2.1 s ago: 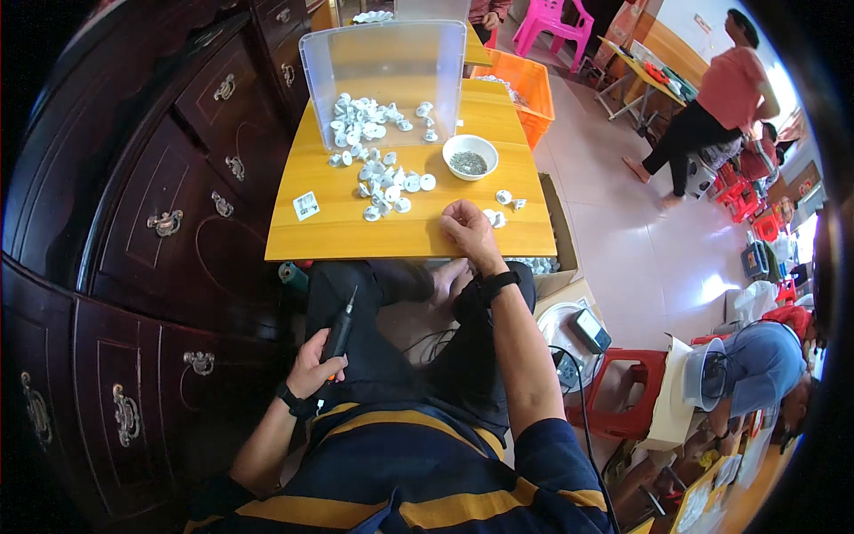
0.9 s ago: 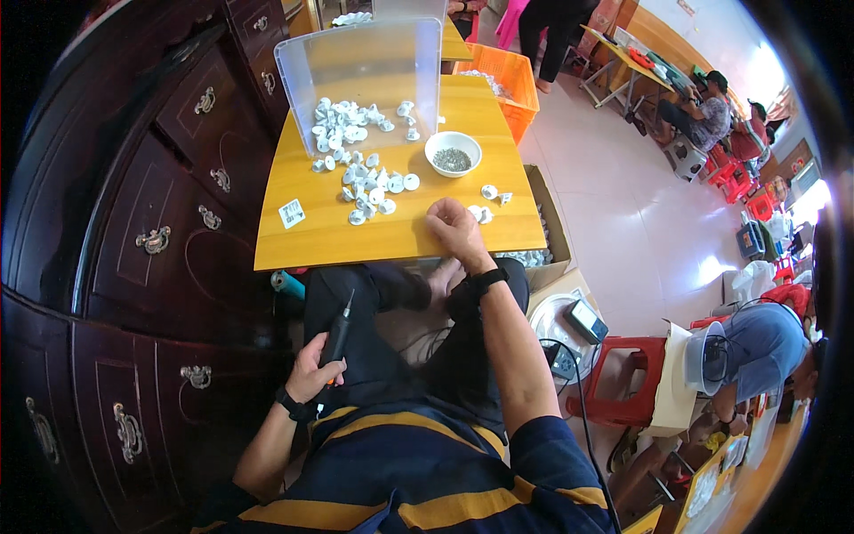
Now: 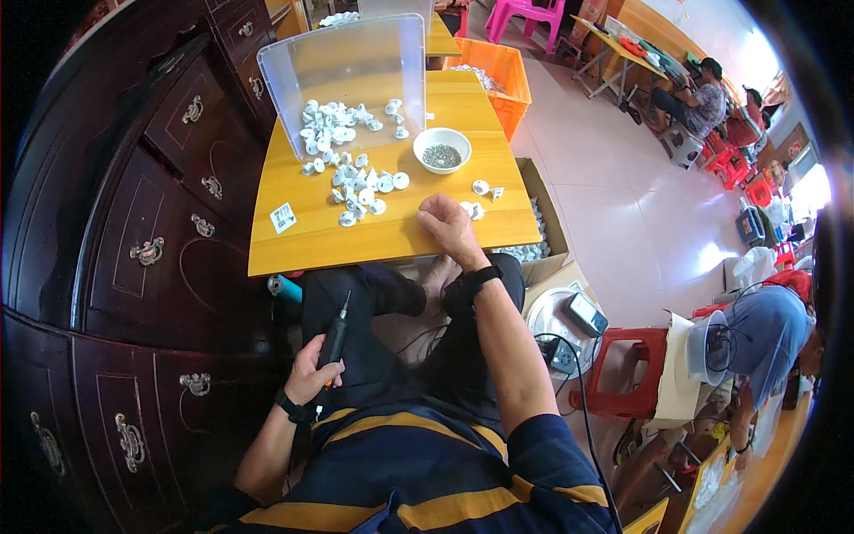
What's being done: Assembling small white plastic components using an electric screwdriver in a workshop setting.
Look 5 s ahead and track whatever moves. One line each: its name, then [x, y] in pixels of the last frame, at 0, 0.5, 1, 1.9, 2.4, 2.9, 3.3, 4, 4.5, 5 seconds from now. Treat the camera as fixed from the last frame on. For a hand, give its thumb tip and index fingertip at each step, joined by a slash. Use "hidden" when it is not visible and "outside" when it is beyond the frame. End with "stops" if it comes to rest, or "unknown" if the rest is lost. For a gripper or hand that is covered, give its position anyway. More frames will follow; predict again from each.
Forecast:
black electric screwdriver: [331, 348] [334, 348] [336, 347] [334, 348] [332, 349] [328, 348] [316, 352] [324, 350] [363, 334] [377, 324]
left hand: [342, 366]/[341, 343] [344, 364]/[344, 342] [346, 364]/[346, 341] [343, 365]/[344, 343] [342, 365]/[342, 344] [339, 365]/[337, 345] [327, 367]/[325, 346] [336, 367]/[334, 345] [374, 353]/[375, 322] [382, 350]/[383, 323]
right hand: [420, 214]/[423, 213] [419, 216]/[423, 213] [419, 216]/[424, 213] [418, 216]/[423, 214] [419, 216]/[424, 214] [418, 216]/[424, 214] [420, 215]/[424, 213] [419, 217]/[423, 214] [401, 264]/[401, 261] [410, 261]/[412, 258]

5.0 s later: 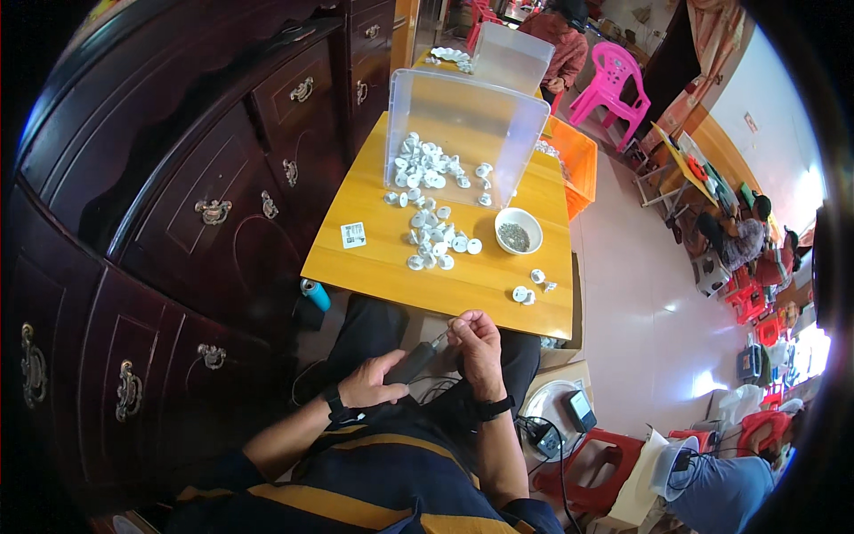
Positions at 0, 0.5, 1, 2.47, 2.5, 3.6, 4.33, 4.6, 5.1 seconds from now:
black electric screwdriver: [410, 366] [405, 365] [399, 366] [381, 350] [383, 350] [370, 344] [379, 347] [388, 346] [411, 340]
small white plastic component: [444, 262] [444, 262] [444, 262] [444, 262] [444, 262] [448, 261] [455, 263] [467, 279] [459, 285]
left hand: [408, 390]/[414, 366] [403, 389]/[412, 368] [394, 385]/[407, 374] [380, 373]/[392, 348] [381, 373]/[393, 348] [370, 366]/[380, 345] [380, 370]/[388, 349] [391, 369]/[398, 349] [417, 361]/[419, 340]
right hand: [458, 321]/[461, 319] [451, 321]/[455, 318] [446, 320]/[448, 313] [478, 499]/[482, 494] [472, 493]/[475, 489] [446, 269]/[453, 257] [451, 266]/[454, 255] [464, 278]/[461, 269] [454, 286]/[454, 274]

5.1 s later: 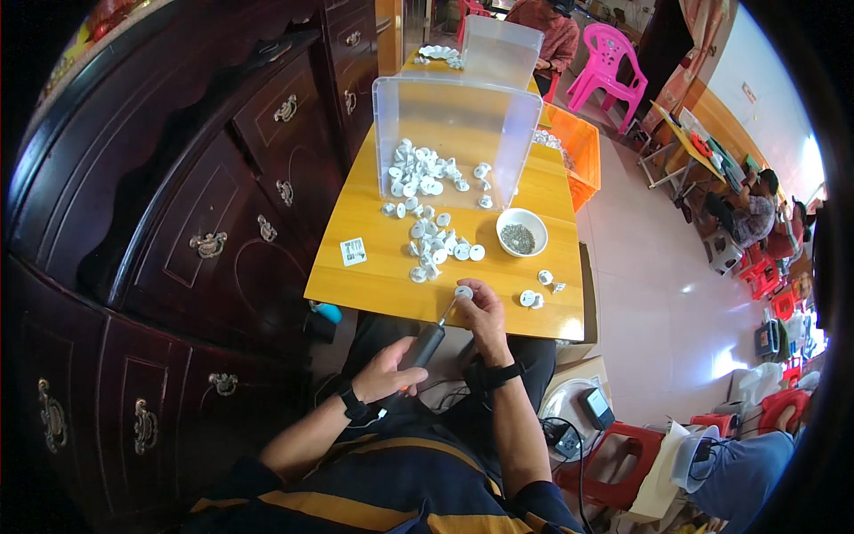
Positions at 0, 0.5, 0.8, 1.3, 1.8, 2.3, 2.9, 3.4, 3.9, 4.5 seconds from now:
black electric screwdriver: [418, 354] [418, 351] [418, 349] [418, 348] [416, 351] [416, 350] [402, 345] [375, 383] [361, 391] [407, 380]
small white plastic component: [463, 294] [458, 295] [456, 296] [457, 298] [456, 300] [456, 301] [460, 294] [484, 293] stops
right hand: [459, 294]/[458, 282] [454, 296]/[452, 284] [452, 299]/[450, 286] [452, 302]/[450, 288] [449, 306]/[448, 291] [449, 307]/[448, 291] [456, 298]/[457, 283] [492, 289]/[490, 279] [500, 302]/[500, 298] [501, 307]/[502, 306]

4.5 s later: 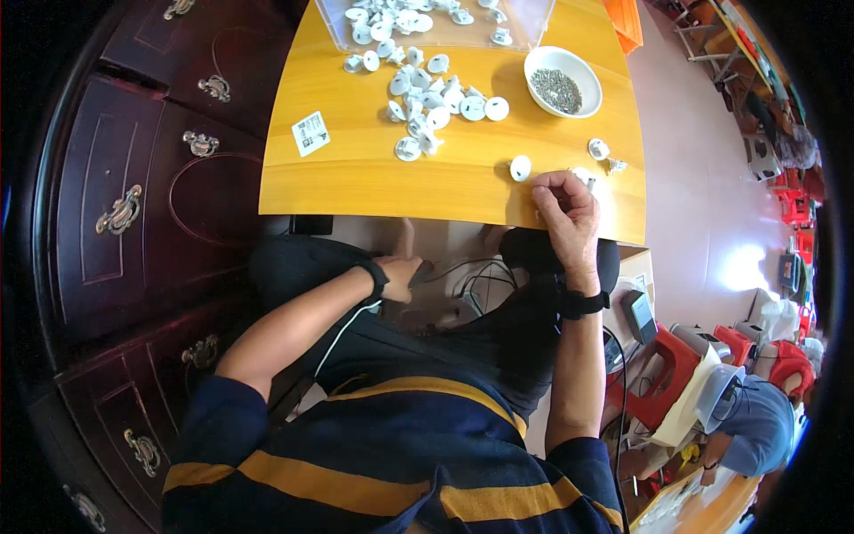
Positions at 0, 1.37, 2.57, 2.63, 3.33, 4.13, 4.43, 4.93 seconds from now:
black electric screwdriver: [419, 274] hidden hidden hidden [474, 275] [425, 316] [420, 331] [405, 341]
right hand: [538, 187]/[537, 187] [542, 195]/[543, 192] [543, 201]/[543, 196] [545, 201]/[545, 197] [533, 190]/[534, 188] [545, 259]/[537, 255] [500, 282]/[491, 283] [506, 270]/[502, 269]

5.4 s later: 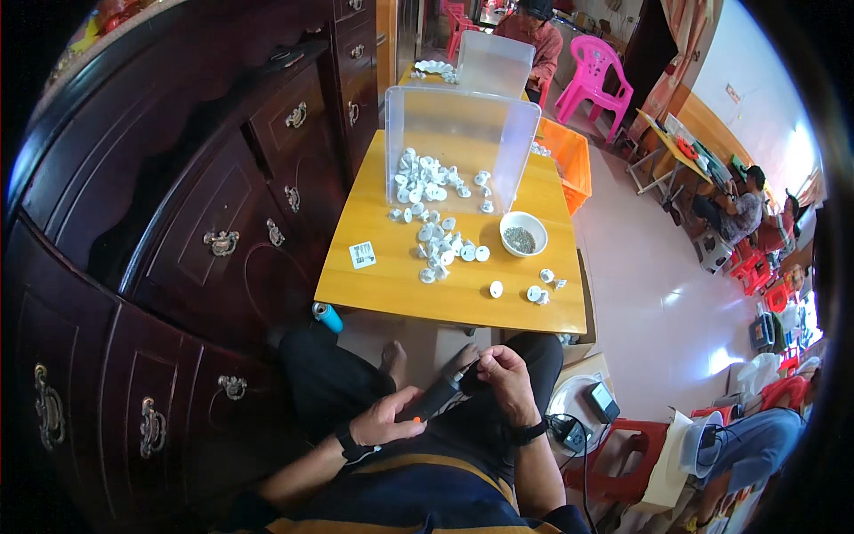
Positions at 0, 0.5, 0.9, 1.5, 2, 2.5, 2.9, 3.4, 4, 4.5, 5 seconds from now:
black electric screwdriver: [431, 400] [422, 392] [425, 385] [433, 369] [414, 356] [410, 364] [424, 359] [446, 350] stops
small white plastic component: [495, 288] [495, 288] [495, 288] [495, 288] [495, 288] [494, 292] [485, 292] [483, 298] stops
left hand: [424, 429]/[430, 405] [416, 410]/[423, 397] [421, 400]/[430, 384] [432, 382]/[438, 364] [413, 372]/[417, 348] [415, 380]/[418, 358] [429, 373]/[430, 356] [452, 362]/[450, 354] stops
right hand: [484, 357]/[483, 359] [471, 342]/[466, 340] [475, 334]/[469, 328] [473, 319]/[468, 304] [498, 309]/[500, 300] [496, 288]/[501, 277] [483, 295]/[484, 287] [480, 299]/[479, 291] stops

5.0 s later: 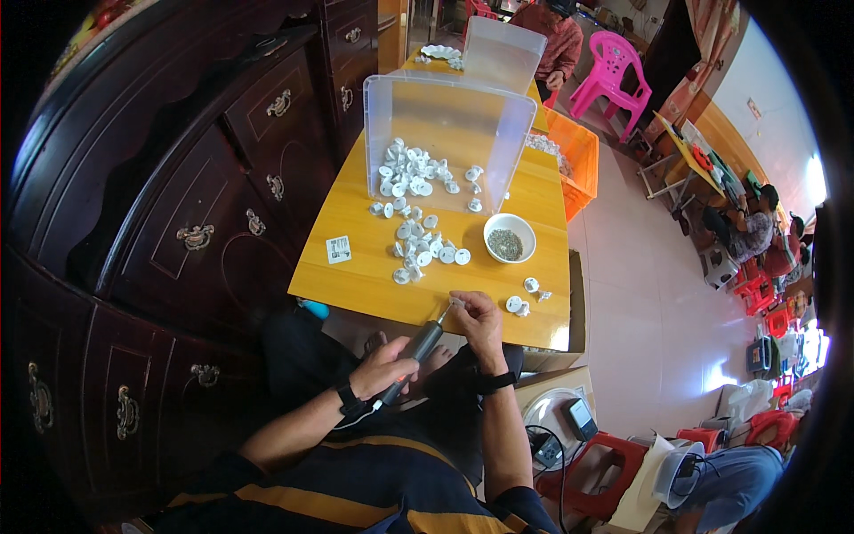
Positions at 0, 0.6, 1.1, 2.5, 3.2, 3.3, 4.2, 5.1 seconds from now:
black electric screwdriver: [416, 351] [412, 354] [413, 353] [419, 352] [382, 372] [382, 373] [382, 378] [358, 373]
small white plastic component: [456, 303] [456, 305] [457, 306] [456, 300] [514, 284] [516, 284] stops
left hand: [416, 364]/[419, 353] [412, 358]/[417, 355] [411, 357]/[419, 351] [416, 354]/[424, 352] [383, 380]/[394, 367] [382, 380]/[393, 366] [381, 387]/[390, 373] [357, 381]/[368, 366]
right hand: [454, 308]/[456, 295] [453, 310]/[453, 297] [454, 309]/[454, 296] [455, 303]/[457, 294] [510, 284]/[512, 276] [514, 283]/[515, 275] outside [520, 229]/[526, 232]

